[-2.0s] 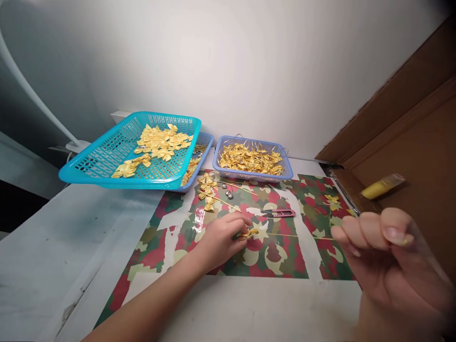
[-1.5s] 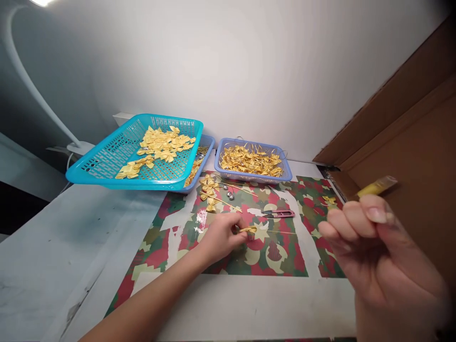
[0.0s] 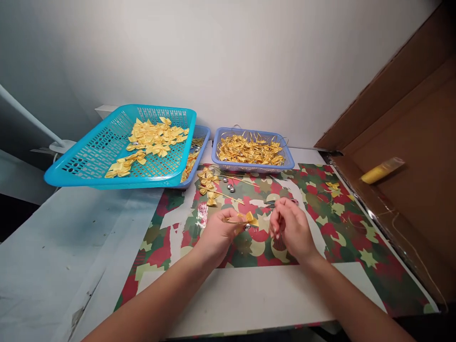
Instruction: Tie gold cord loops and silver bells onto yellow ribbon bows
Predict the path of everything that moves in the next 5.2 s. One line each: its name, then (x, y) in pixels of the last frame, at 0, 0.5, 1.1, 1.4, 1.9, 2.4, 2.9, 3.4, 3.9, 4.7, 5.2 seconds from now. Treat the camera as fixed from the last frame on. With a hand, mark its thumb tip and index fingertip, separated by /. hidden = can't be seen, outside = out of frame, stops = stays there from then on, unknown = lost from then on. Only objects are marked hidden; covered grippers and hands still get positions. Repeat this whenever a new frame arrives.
yellow ribbon bow with gold loop and silver bell: (250, 220) (250, 218) (248, 222) (248, 217) (254, 222) (255, 223) (255, 224) (256, 225) (256, 224) (257, 227) (256, 229)
sewing needle with yellow thread: (276, 203) (274, 213) (330, 179) (308, 195) (262, 227) (261, 228) (261, 228) hidden hidden hidden hidden
left hand: (253, 219)/(237, 227) (249, 217)/(240, 225) (251, 222)/(240, 224) (247, 217)/(236, 223) (253, 221)/(246, 229) (252, 223)/(248, 230) (253, 223)/(247, 231) (255, 226)/(249, 233) (254, 225)/(248, 232) (257, 224)/(247, 231) (256, 229)/(247, 232)
right hand: (274, 201)/(276, 214) (274, 213)/(273, 225) (323, 181)/(326, 185) (283, 214)/(280, 219) (269, 228)/(265, 237) (268, 230)/(265, 240) (269, 230)/(267, 241) (267, 231)/(267, 245) (269, 231)/(269, 244) (270, 231)/(268, 246) (270, 232)/(272, 245)

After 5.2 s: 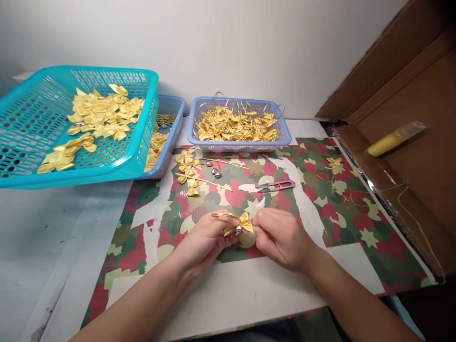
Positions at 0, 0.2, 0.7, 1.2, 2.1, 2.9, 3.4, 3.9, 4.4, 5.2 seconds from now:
yellow ribbon bow with gold loop and silver bell: (242, 224) (242, 225) (242, 227) (243, 224) (245, 227) (240, 216) (242, 218) (240, 223) (241, 222) (242, 215)
left hand: (242, 224)/(231, 227) (243, 224)/(230, 229) (244, 226)/(232, 231) (245, 223)/(231, 227) (247, 224)/(231, 231) (241, 217)/(230, 223) (242, 220)/(235, 227) (242, 228)/(241, 232) (242, 226)/(242, 231) (238, 220)/(235, 224)
right hand: (259, 226)/(261, 242) (259, 227)/(265, 243) (260, 229)/(269, 242) (257, 227)/(267, 240) (259, 230)/(272, 239) (242, 219)/(245, 232) (241, 225)/(243, 237) (249, 223)/(248, 223) (254, 219)/(244, 221) (272, 211)/(269, 216)

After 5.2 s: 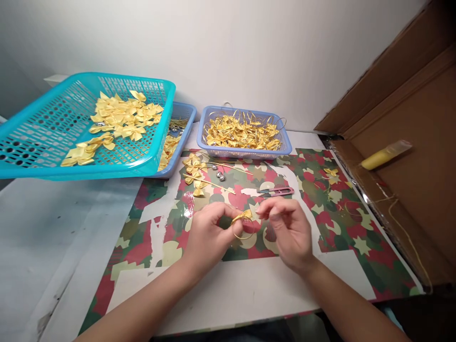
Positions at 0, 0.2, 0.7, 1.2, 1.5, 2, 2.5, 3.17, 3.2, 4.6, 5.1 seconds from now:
yellow ribbon bow with gold loop and silver bell: (245, 216) (244, 213) (241, 211) (244, 216) (242, 216) (253, 237) (247, 234) (255, 240) (255, 240) (246, 214) (243, 212)
sewing needle with yellow thread: (262, 214) (310, 203) (372, 190) (417, 190) (417, 190) hidden hidden hidden hidden hidden (253, 218)
left hand: (241, 220)/(238, 224) (239, 218)/(240, 222) (238, 216)/(236, 220) (244, 218)/(238, 224) (244, 218)/(236, 222) (253, 238)/(246, 230) (257, 243)/(247, 233) (252, 244)/(251, 239) (253, 244)/(251, 239) (245, 213)/(245, 217) (246, 215)/(242, 209)
right hand: (274, 212)/(272, 216) (304, 201)/(304, 205) (368, 189)/(367, 190) (408, 186)/(417, 187) (401, 184)/(408, 188) (301, 189)/(304, 169) (265, 240)/(250, 242) (259, 229)/(270, 249) (258, 230)/(267, 249) (362, 233)/(362, 248) (259, 220)/(261, 234)

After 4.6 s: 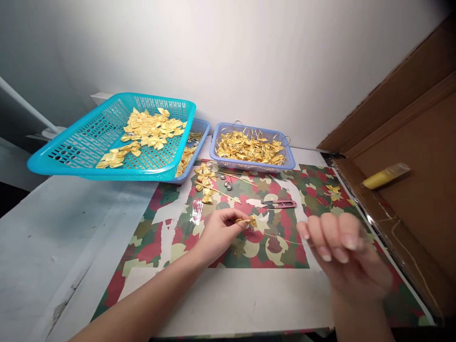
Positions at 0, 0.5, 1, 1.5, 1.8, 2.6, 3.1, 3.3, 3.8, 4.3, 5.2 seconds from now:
left hand: (250, 221)/(250, 225) (251, 223)/(247, 217) (251, 225)/(248, 220) (252, 225)/(249, 222) (253, 225)/(248, 222) (247, 217)/(240, 217) (248, 218)/(241, 218) stops
right hand: (354, 239)/(354, 253) (264, 228)/(264, 242) (260, 229)/(260, 241) (260, 230)/(262, 243) (259, 231)/(259, 243) (251, 227)/(252, 238) (251, 228)/(256, 239) (252, 226)/(256, 239) stops

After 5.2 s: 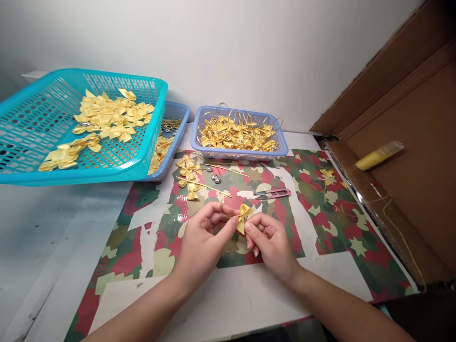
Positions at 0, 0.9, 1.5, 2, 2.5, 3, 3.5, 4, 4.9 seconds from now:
left hand: (238, 216)/(233, 217) (235, 216)/(235, 224) (236, 213)/(233, 225) (235, 217)/(234, 229) (234, 218)/(235, 223) (233, 217)/(233, 226) (229, 217)/(229, 227) (229, 218)/(229, 228) (239, 219)/(234, 229)

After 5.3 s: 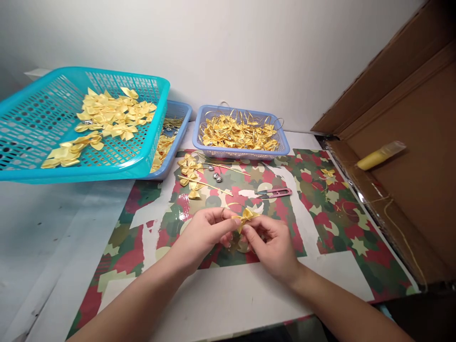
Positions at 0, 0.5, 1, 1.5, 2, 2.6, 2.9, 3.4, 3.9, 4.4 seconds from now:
sewing needle with yellow thread: hidden hidden hidden hidden hidden hidden hidden hidden (251, 222) (294, 207)
left hand: (243, 220)/(236, 230) (244, 219)/(238, 229) (247, 224)/(241, 230) (244, 218)/(239, 226) (244, 223)/(237, 231) (238, 224)/(238, 229) (237, 225)/(238, 231) (232, 225)/(233, 232) (234, 229)/(235, 234) (237, 228)/(236, 233)
right hand: (244, 227)/(243, 237) (247, 227)/(247, 240) (248, 228)/(250, 241) (248, 225)/(246, 231) (243, 227)/(249, 232) (245, 226)/(241, 223) (247, 223)/(243, 227) (251, 220)/(249, 224) (251, 218)/(250, 223) (304, 207)/(305, 205)

